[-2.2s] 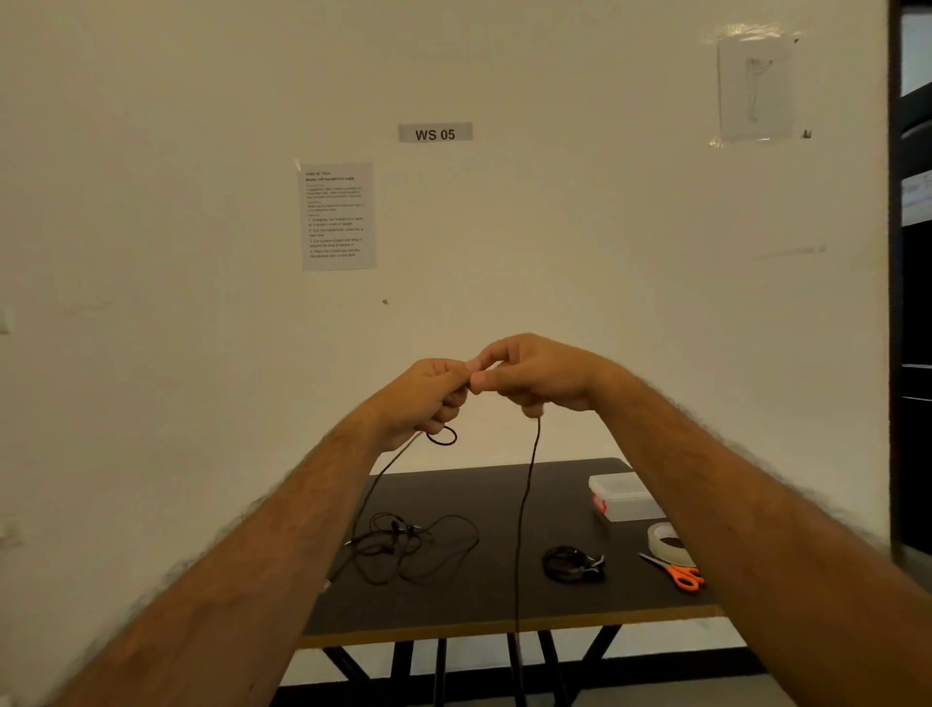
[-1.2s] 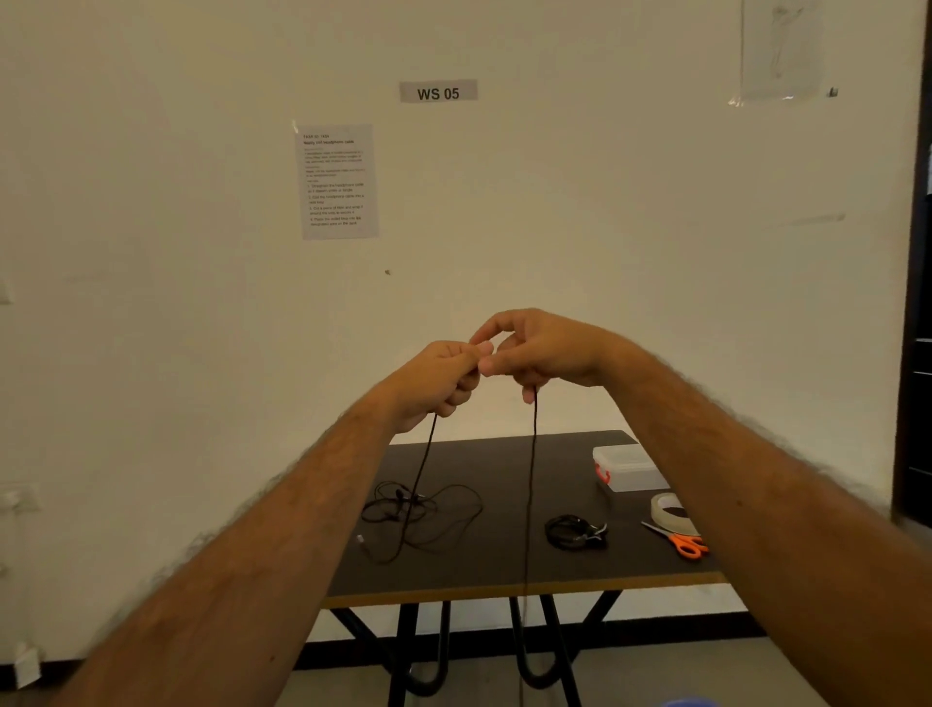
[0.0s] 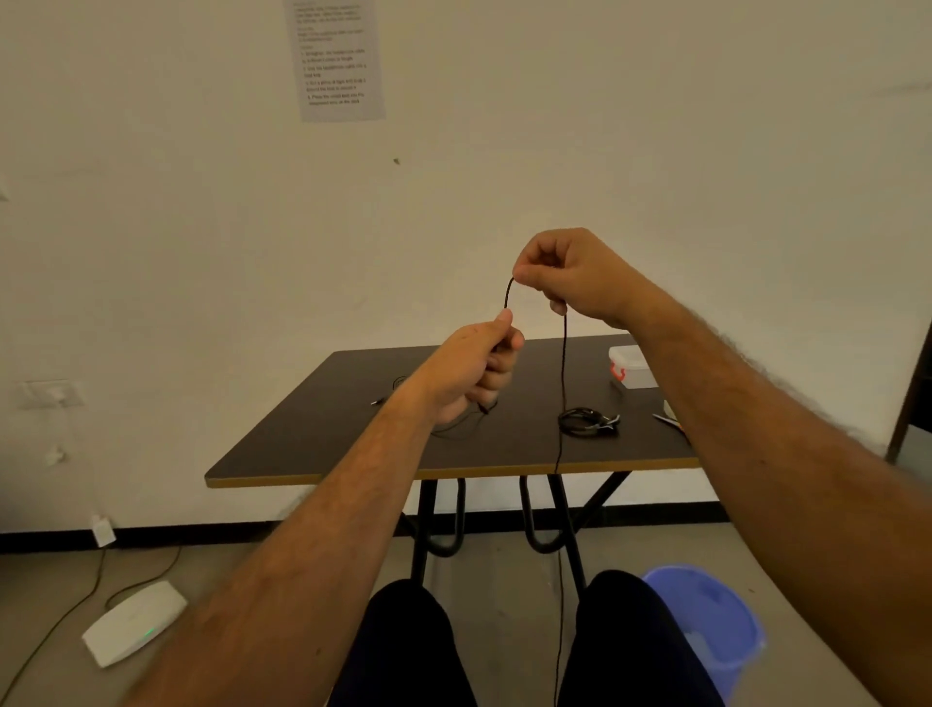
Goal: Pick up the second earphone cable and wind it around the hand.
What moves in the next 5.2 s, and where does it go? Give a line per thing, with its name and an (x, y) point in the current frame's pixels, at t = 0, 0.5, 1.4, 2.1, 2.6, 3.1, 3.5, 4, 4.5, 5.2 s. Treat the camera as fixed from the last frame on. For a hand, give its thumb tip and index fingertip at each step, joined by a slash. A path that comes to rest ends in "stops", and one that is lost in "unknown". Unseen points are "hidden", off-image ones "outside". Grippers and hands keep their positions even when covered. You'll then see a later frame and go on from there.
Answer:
black earphone cable: (508, 294) (519, 325) (485, 506) (526, 500) (542, 508) (544, 509) (539, 510) (497, 480) (502, 497) (529, 494)
left hand: (508, 309)/(517, 350) (533, 323)/(542, 368) (489, 400)/(517, 438) (520, 459)/(528, 504) (547, 475)/(549, 535) (555, 479)/(547, 535) (543, 475)/(553, 511) (499, 417)/(525, 444) (502, 434)/(521, 463) (532, 455)/(533, 507)
right hand: (518, 273)/(520, 281) (513, 290)/(515, 299) (485, 549)/(470, 558) (542, 495)/(529, 504) (557, 469)/(550, 471) (548, 479)/(541, 481) (544, 469)/(535, 472) (503, 551)/(482, 554) (520, 524)/(510, 534) (540, 438)/(538, 434)

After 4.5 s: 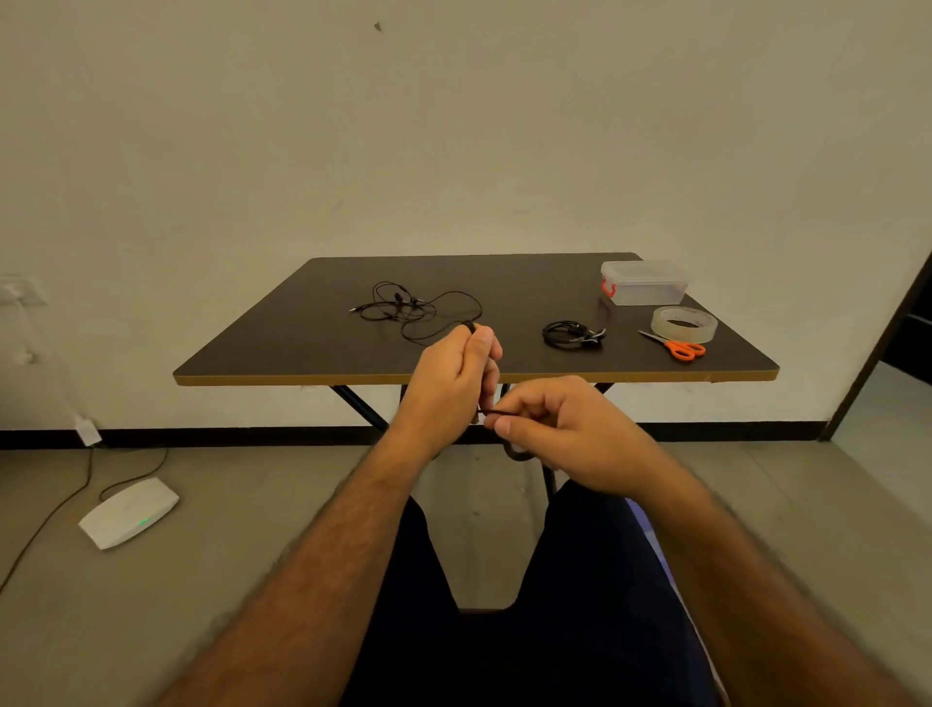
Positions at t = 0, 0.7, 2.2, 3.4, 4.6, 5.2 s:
black earphone cable: (478, 394) (506, 391) (484, 367) (448, 349) (498, 381) (471, 359)
left hand: (482, 330)/(500, 361) (512, 352)/(509, 403) (488, 330)/(493, 373) (433, 272)/(464, 305) (514, 329)/(512, 375) (472, 296)/(476, 331)
right hand: (494, 419)/(483, 429) (522, 335)/(519, 330) (510, 349)/(493, 341) (470, 425)/(449, 417) (520, 333)/(505, 332) (492, 380)/(474, 404)

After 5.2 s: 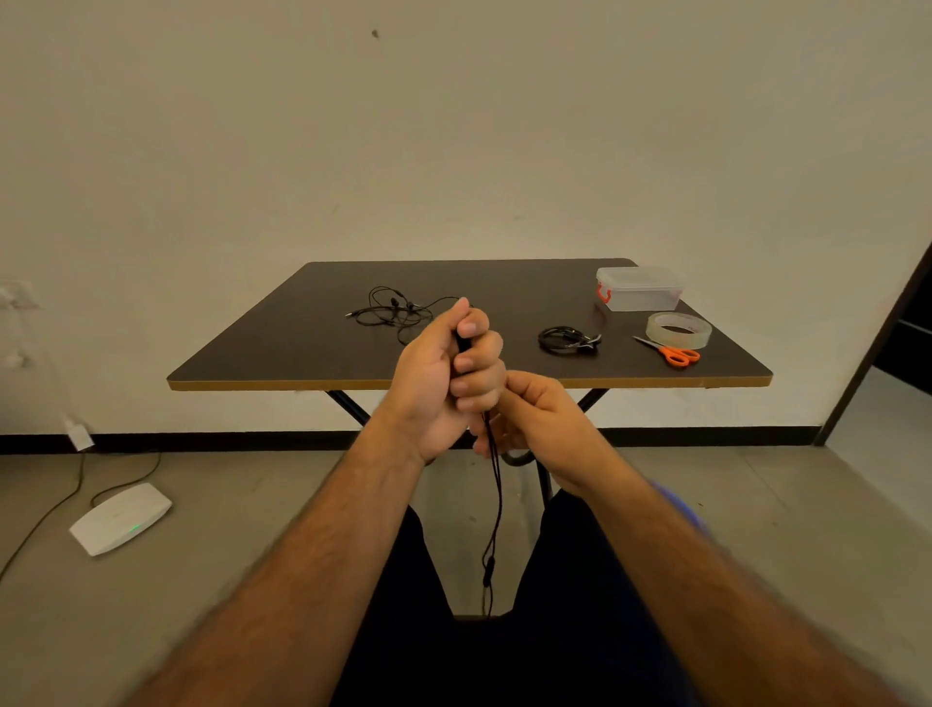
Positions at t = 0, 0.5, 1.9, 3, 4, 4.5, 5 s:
black earphone cable: (466, 364) (454, 370) (492, 377) (475, 389) (488, 429) (484, 421) (487, 415)
left hand: (467, 303)/(471, 338) (448, 302)/(470, 341) (508, 330)/(503, 369) (479, 336)/(492, 377) (515, 378)/(501, 430) (507, 382)/(473, 420) (499, 376)/(468, 417)
right hand: (487, 386)/(469, 410) (467, 435)/(452, 425) (509, 371)/(495, 377) (470, 457)/(455, 445) (519, 395)/(506, 392) (516, 400)/(495, 384) (505, 409)/(488, 388)

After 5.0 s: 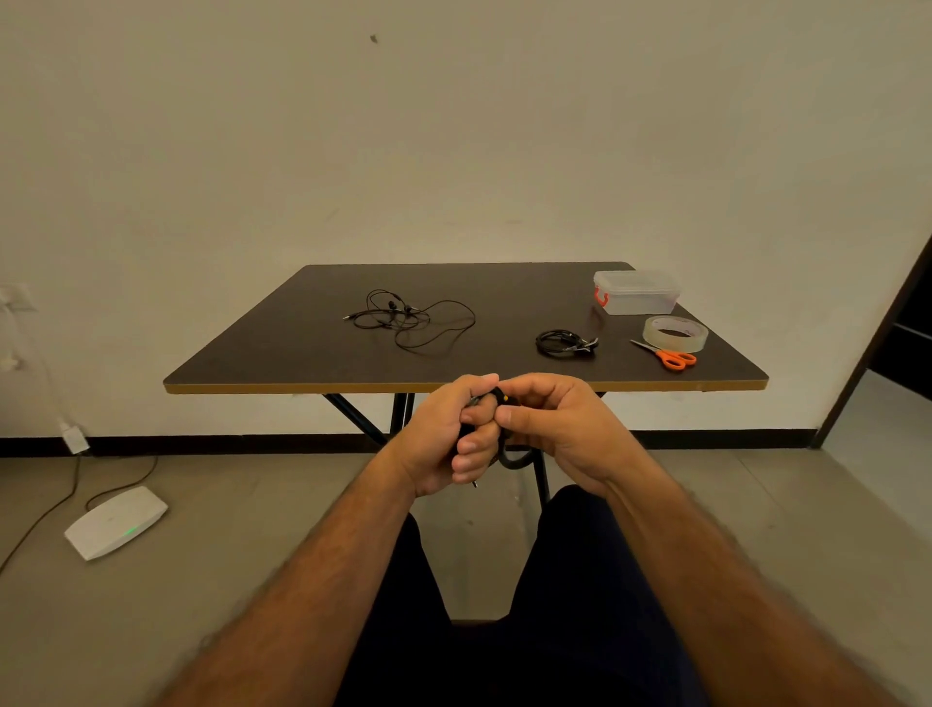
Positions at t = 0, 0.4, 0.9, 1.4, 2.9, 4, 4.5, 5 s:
black earphone cable: (484, 420) (486, 419) (491, 415) (488, 406) (496, 398) (495, 380) (485, 354) (486, 352)
left hand: (495, 381)/(464, 422) (496, 371)/(480, 417) (478, 360)/(465, 400) (468, 351)/(462, 393) (488, 344)/(487, 398) (485, 326)/(491, 365) (480, 313)/(488, 341) (480, 326)/(478, 342)
right hand: (502, 414)/(484, 392) (497, 401)/(483, 383) (495, 397)/(502, 375) (516, 373)/(491, 371) (497, 409)/(490, 376) (490, 360)/(494, 364) (490, 338)/(492, 344) (497, 339)/(500, 349)

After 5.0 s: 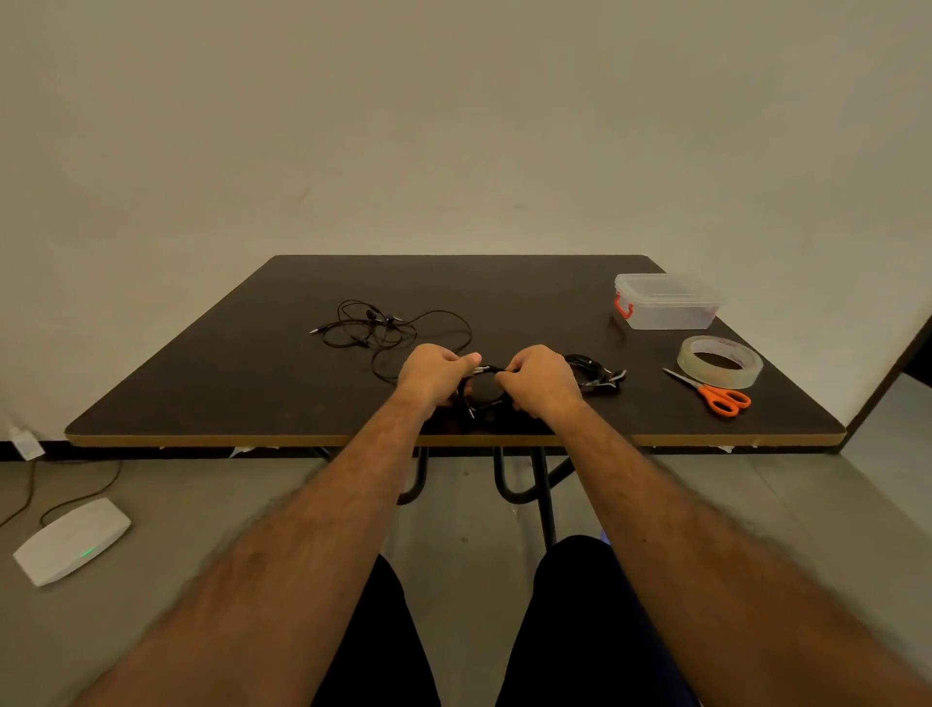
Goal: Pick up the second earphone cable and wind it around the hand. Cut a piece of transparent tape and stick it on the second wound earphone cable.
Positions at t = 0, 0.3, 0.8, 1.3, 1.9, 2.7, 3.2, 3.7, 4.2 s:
orange-handled scissors: (712, 395) (712, 395) (712, 395) (712, 395) (712, 395) (710, 405) (777, 365) (738, 363) (734, 361)
roll of transparent tape: (719, 361) (719, 361) (719, 361) (719, 361) (719, 361) (719, 361) (715, 363) (725, 363) (753, 370)
left hand: (478, 355)/(475, 375) (474, 370)/(471, 374) (468, 360)/(464, 373) (509, 324)/(505, 335) (677, 347)/(674, 346) (691, 374)/(676, 369) (676, 372)/(671, 368) (680, 371)/(674, 372) (676, 381)/(658, 366)
right hand: (500, 372)/(503, 385) (496, 377)/(503, 384) (503, 360)/(507, 364) (542, 343)/(543, 345) (727, 388)/(729, 384) (718, 407)/(719, 389) (778, 390)/(777, 363) (738, 379)/(745, 359) (730, 370)/(757, 358)

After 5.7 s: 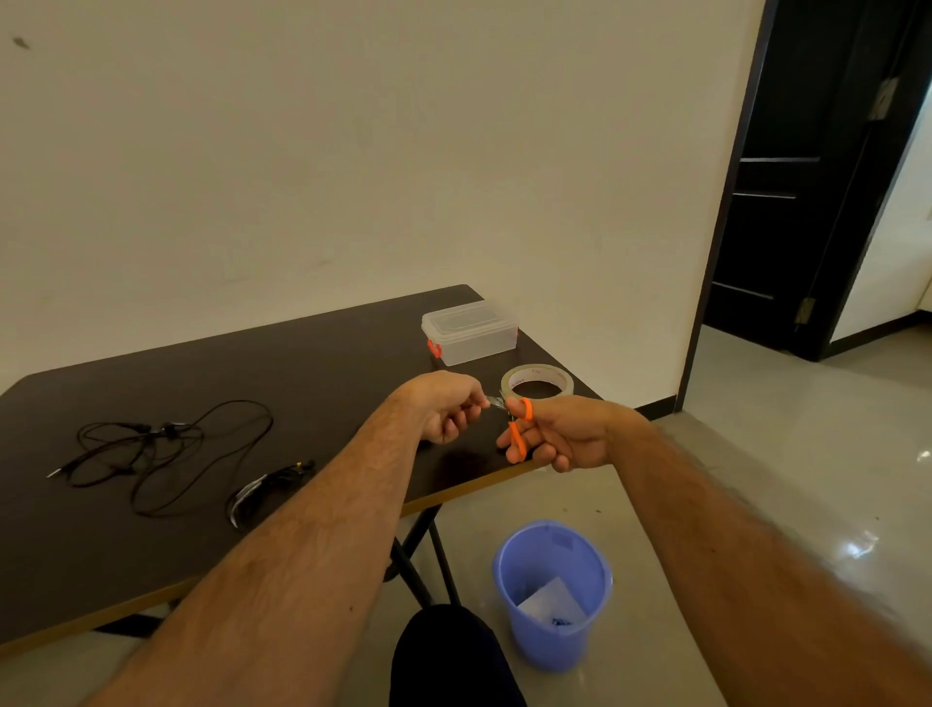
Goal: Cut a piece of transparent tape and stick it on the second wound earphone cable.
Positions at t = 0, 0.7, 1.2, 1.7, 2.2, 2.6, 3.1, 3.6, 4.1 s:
piece of transparent tape: (495, 401) (477, 403) (472, 368) (483, 372) (484, 369) (488, 379) (378, 377) (261, 394) (307, 408)
left hand: (482, 409)/(486, 412) (467, 401)/(453, 405) (468, 370)/(468, 385) (502, 406)/(497, 388) (503, 406)/(497, 389) (484, 373)/(490, 376) (371, 386)/(372, 398) (210, 448)/(220, 450) (279, 480)/(275, 474)
right hand: (507, 398)/(499, 448) (505, 433)/(523, 428) (512, 438)/(529, 397) (517, 429)/(524, 394) (528, 421)/(528, 396) (527, 395)/(534, 405) (384, 381)/(385, 387) (274, 379)/(285, 394) (317, 398)/(321, 407)

